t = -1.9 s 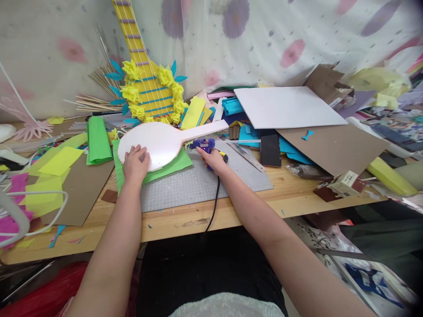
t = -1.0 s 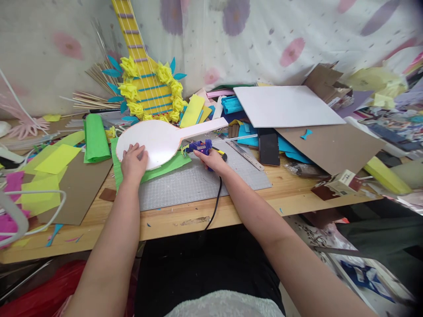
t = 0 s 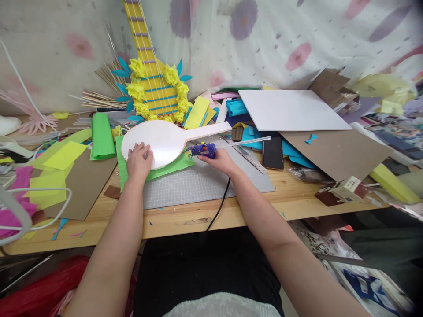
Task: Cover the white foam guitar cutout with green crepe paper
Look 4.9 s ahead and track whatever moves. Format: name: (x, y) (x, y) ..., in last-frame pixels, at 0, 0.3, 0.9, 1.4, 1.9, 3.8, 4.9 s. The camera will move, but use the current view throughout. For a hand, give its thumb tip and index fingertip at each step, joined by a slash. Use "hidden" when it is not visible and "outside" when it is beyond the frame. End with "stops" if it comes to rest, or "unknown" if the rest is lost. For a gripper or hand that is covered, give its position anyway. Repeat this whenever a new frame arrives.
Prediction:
blue hot glue gun: (205, 151) (201, 154) (197, 156) (190, 160) (188, 162) (245, 146) (244, 147)
right hand: (197, 157)/(200, 154) (194, 160)/(195, 154) (191, 162)/(192, 157) (185, 167)/(188, 164) (183, 168)/(185, 164) (236, 149)/(241, 152) (183, 154)/(187, 157)

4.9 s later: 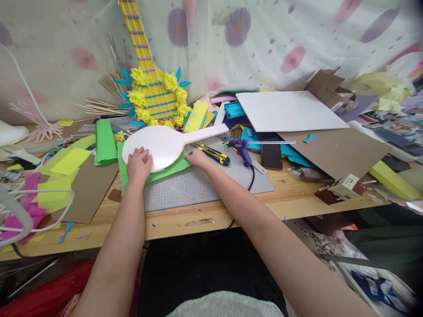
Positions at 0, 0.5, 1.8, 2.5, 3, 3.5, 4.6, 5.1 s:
green crepe paper sheet: (164, 173) (167, 177) (137, 179) (141, 182) stops
left hand: (150, 157)/(150, 151) (175, 154)/(179, 147) (176, 155)/(181, 153) (179, 159)/(181, 156) (178, 159)/(181, 155) (185, 160)/(183, 154) (181, 155)/(181, 152) (180, 155)/(180, 152)
right hand: (183, 157)/(187, 160) (188, 158)/(188, 160) (182, 152)/(187, 153) (194, 150)/(196, 151) (189, 160)/(189, 148) (188, 163)/(186, 145) unknown

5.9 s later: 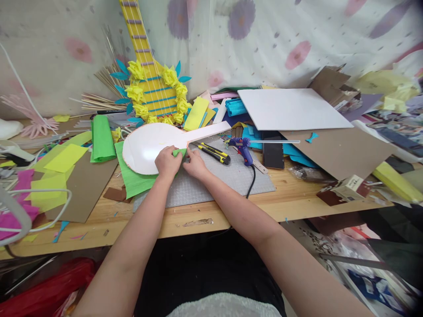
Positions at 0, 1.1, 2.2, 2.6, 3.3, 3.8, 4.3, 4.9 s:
green crepe paper sheet: (139, 180) (140, 181) (140, 181) (141, 182) (129, 177) (134, 182) stops
left hand: (178, 153)/(179, 150) (178, 152)/(180, 150) (178, 151)/(179, 151) (177, 150)/(178, 150) (164, 166)/(170, 154) (173, 165)/(176, 156) (177, 165)/(176, 156) (175, 161)/(177, 157)
right hand: (185, 164)/(184, 150) (196, 143)/(195, 152) (185, 165)/(183, 152) (186, 163)/(182, 156) (175, 165)/(176, 168) (174, 161)/(172, 161) (179, 155)/(177, 156) (179, 156)/(174, 148)

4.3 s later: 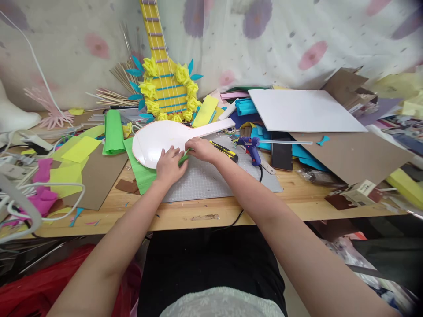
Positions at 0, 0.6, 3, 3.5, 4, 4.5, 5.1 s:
green crepe paper sheet: (146, 176) (146, 176) (155, 170) (154, 170) (155, 169) (170, 178) (163, 178)
left hand: (185, 160)/(185, 152) (184, 157)/(186, 153) (191, 147)/(189, 148) (191, 147)/(189, 149) (191, 145)/(188, 149) (178, 154)/(185, 149) (184, 162)/(189, 157)

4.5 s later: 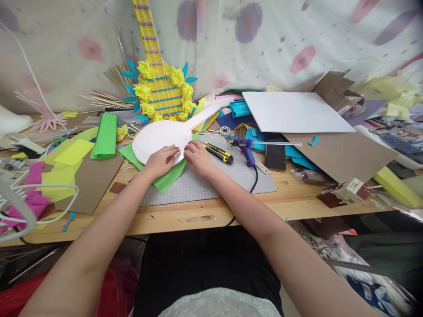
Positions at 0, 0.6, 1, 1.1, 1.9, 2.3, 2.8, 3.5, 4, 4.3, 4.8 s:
green crepe paper sheet: (165, 180) (159, 180) (143, 166) (143, 166) (152, 173) (153, 173) (152, 173) (153, 173) (149, 171) (165, 176) (181, 174)
left hand: (174, 156)/(181, 151) (179, 164)/(185, 158) (180, 161)/(188, 159) (180, 161)/(188, 159) (187, 161)/(188, 158) (186, 158)/(189, 155) (184, 158)/(189, 155) (184, 157)/(188, 154) (177, 153)/(178, 144) (143, 150)/(139, 140) (129, 145)/(130, 142)
right hand: (187, 157)/(182, 158) (184, 161)/(185, 165) (191, 159)/(185, 158) (191, 158)/(186, 158) (189, 155)/(188, 159) (194, 155)/(193, 152) (190, 156)/(189, 159) (193, 156)/(191, 159) (196, 155)/(192, 149) (187, 151)/(186, 148) (200, 137)/(195, 131)

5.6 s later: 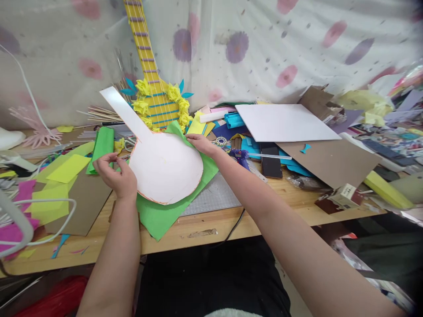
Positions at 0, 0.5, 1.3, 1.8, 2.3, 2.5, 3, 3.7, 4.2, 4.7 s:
white foam guitar cutout: (163, 163) (168, 178) (169, 179) (168, 178) (167, 180) stops
green crepe paper sheet: (162, 214) (176, 222) (178, 225) (180, 226) (178, 231) stops
blue hot glue gun: (241, 157) (241, 157) (241, 157) (242, 158) (243, 145) (223, 146) (209, 141) (207, 141) (212, 142) (208, 142)
left hand: (117, 162)/(117, 159) (155, 152)/(159, 148) (184, 150)/(185, 149) (184, 147)/(183, 144) (182, 148)/(183, 141) (181, 146)/(181, 140) stops
right hand: (187, 140)/(179, 139) (184, 151)/(184, 149) (203, 154)/(202, 154) (236, 163)/(246, 160) (234, 147)/(233, 154) (214, 146)/(218, 155) (203, 142)/(209, 150) (199, 143)/(210, 150) (206, 145)/(216, 153) (200, 143)/(211, 152)

